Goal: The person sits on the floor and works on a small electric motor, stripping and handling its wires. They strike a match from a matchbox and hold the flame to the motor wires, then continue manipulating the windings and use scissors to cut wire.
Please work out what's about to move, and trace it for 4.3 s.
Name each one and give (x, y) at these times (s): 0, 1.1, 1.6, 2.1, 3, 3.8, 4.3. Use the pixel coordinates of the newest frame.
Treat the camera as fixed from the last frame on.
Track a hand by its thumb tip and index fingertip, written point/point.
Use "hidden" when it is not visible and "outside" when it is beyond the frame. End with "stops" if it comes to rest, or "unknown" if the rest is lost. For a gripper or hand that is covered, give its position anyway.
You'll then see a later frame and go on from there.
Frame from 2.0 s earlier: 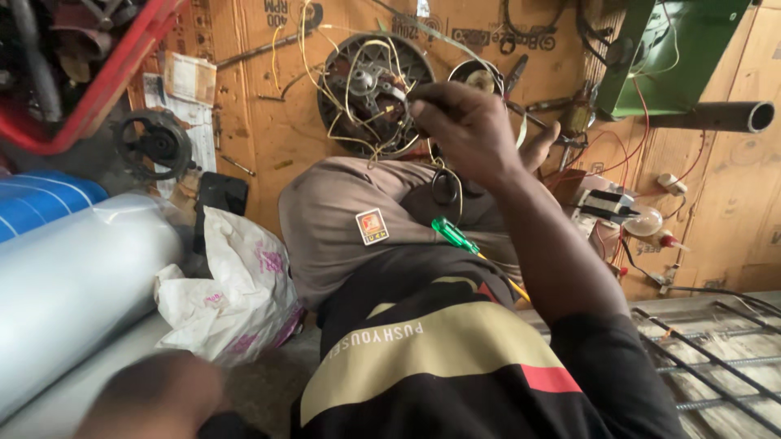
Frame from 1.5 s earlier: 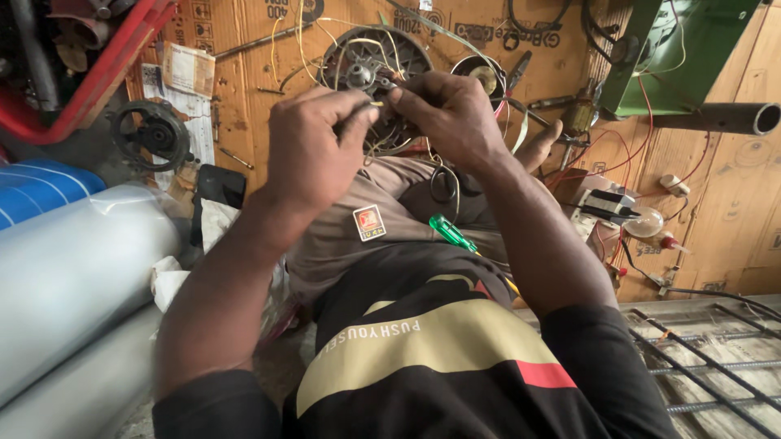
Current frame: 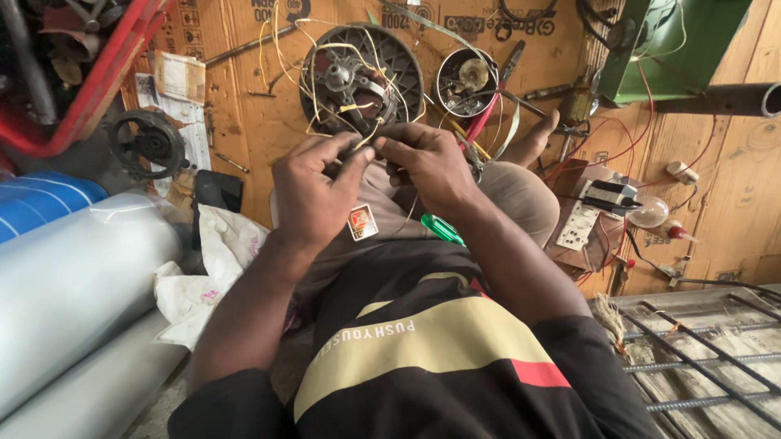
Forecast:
small electric motor with yellow wires: (351, 93) (395, 105) (413, 119) (410, 121) (353, 109) (344, 91) (338, 89)
left hand: (368, 152)/(358, 137) (334, 147)/(322, 143) (337, 134)/(324, 120) (344, 157)/(346, 155) (367, 161)/(364, 144) (349, 104)/(344, 92) (351, 107)/(341, 82)
right hand: (382, 142)/(372, 141) (410, 154)/(428, 108) (416, 168)/(450, 109) (411, 168)/(446, 110) (386, 163)/(386, 100) (383, 151)/(373, 99) (376, 142)/(373, 108)

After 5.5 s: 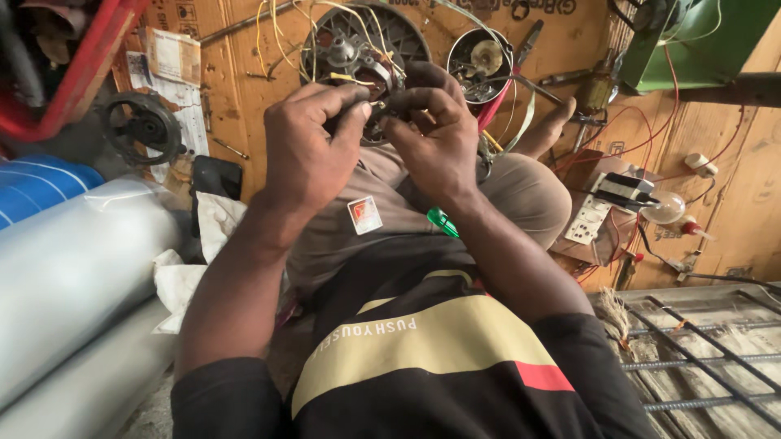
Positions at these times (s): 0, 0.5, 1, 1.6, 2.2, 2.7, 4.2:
small electric motor with yellow wires: (354, 71) (356, 70) (353, 66) (343, 62) (323, 54) (315, 49) (340, 47)
left hand: (364, 107)/(364, 91) (361, 106)/(365, 93) (358, 106)/(361, 89) (340, 87)/(338, 72) (285, 33)/(291, 45) (285, 30)/(291, 45) (335, 45)/(335, 46)
right hand: (388, 122)/(394, 102) (380, 122)/(386, 106) (373, 118)/(376, 98) (373, 115)/(373, 95) (317, 89)/(349, 27) (333, 63)/(334, 30) (361, 46)/(361, 31)

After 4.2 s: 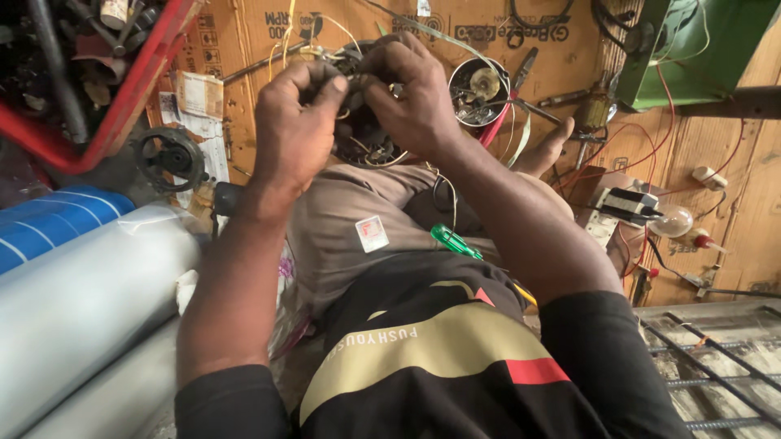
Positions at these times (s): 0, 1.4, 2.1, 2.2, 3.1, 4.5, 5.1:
small electric motor with yellow wires: (348, 79) (365, 101) (365, 102) (364, 100) (379, 115) (427, 115) (419, 122)
left hand: (343, 77)/(343, 78) (374, 128)/(374, 132) (367, 134)/(362, 134) (364, 138)/(364, 141) (267, 172)/(266, 160) (232, 145)/(237, 150) (262, 180)/(256, 170)
right hand: (366, 78)/(366, 64) (393, 139)/(397, 127) (397, 144)/(394, 115) (394, 147)/(396, 105) (391, 156)/(411, 104) (432, 158)/(450, 117) (422, 157)/(437, 105)

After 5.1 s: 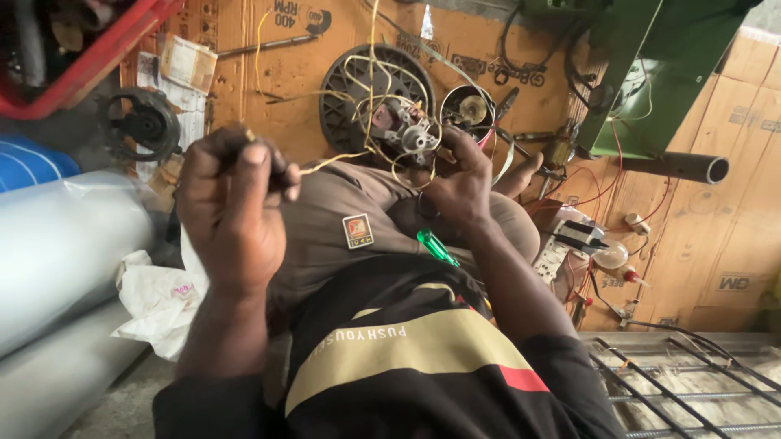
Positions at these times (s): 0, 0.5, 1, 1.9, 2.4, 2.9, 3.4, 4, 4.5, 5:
small electric motor with yellow wires: (406, 134) (393, 155) (394, 145) (384, 138) (368, 145) (354, 147) (349, 147) (352, 150) (345, 149) (343, 145)
left hand: (255, 159)/(250, 148) (200, 176)/(198, 174) (205, 169)/(202, 165) (188, 151)/(184, 81) (375, 203)/(365, 164) (338, 104)/(332, 93) (328, 104)/(323, 94) (346, 149)/(343, 134) (323, 151)/(324, 109) (319, 102)/(316, 85)
right hand: (404, 168)/(425, 122) (388, 189)/(417, 147) (386, 187)/(421, 137) (380, 180)/(412, 132) (367, 184)/(398, 135) (362, 184)/(387, 144) (356, 185)/(385, 142) (350, 183)/(383, 143) (346, 181)/(380, 141) (351, 185)/(377, 146)

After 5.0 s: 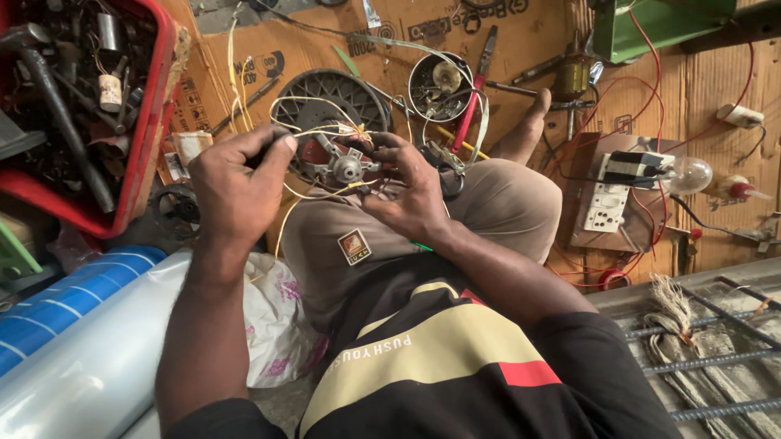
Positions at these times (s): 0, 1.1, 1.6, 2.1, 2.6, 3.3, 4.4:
small electric motor with yellow wires: (342, 162) (341, 140) (356, 127) (357, 129) (349, 129) (357, 129) (350, 137)
left hand: (291, 141)/(283, 126) (352, 185)/(347, 173) (363, 160)/(364, 143) (370, 159)/(371, 148) (366, 163)/(370, 146) (370, 174)/(373, 153) (377, 185)/(376, 177)
right hand: (363, 195)/(374, 151) (378, 155)/(393, 171) (393, 145)/(396, 147) (397, 145)/(402, 145) (426, 149)/(438, 136) (403, 144)/(405, 136) (394, 149)/(401, 146)

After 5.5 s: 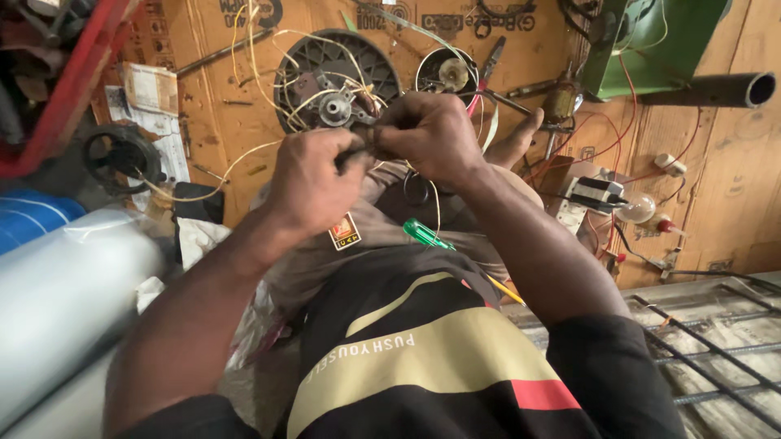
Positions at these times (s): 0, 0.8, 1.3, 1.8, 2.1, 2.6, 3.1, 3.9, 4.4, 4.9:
small electric motor with yellow wires: (334, 110) (329, 113) (323, 109) (321, 113) (316, 107) (324, 109) (340, 107) (345, 113) (339, 103) (345, 109)
left hand: (366, 156)/(361, 152) (351, 175)/(354, 165) (336, 176)/(339, 167) (320, 180)/(325, 171) (314, 173)/(321, 166) (313, 156)/(318, 154) (54, 153)/(26, 129) (339, 189)/(344, 172) (346, 146)/(350, 125) (361, 139)/(365, 125)
right hand: (379, 133)/(385, 128) (368, 139)/(374, 135) (360, 141)/(372, 135) (354, 140)/(368, 137) (343, 134)/(360, 130) (356, 125)/(362, 126) (379, 113)/(382, 114) (406, 105)/(403, 105) (363, 141)/(366, 120) (387, 146)/(387, 133)

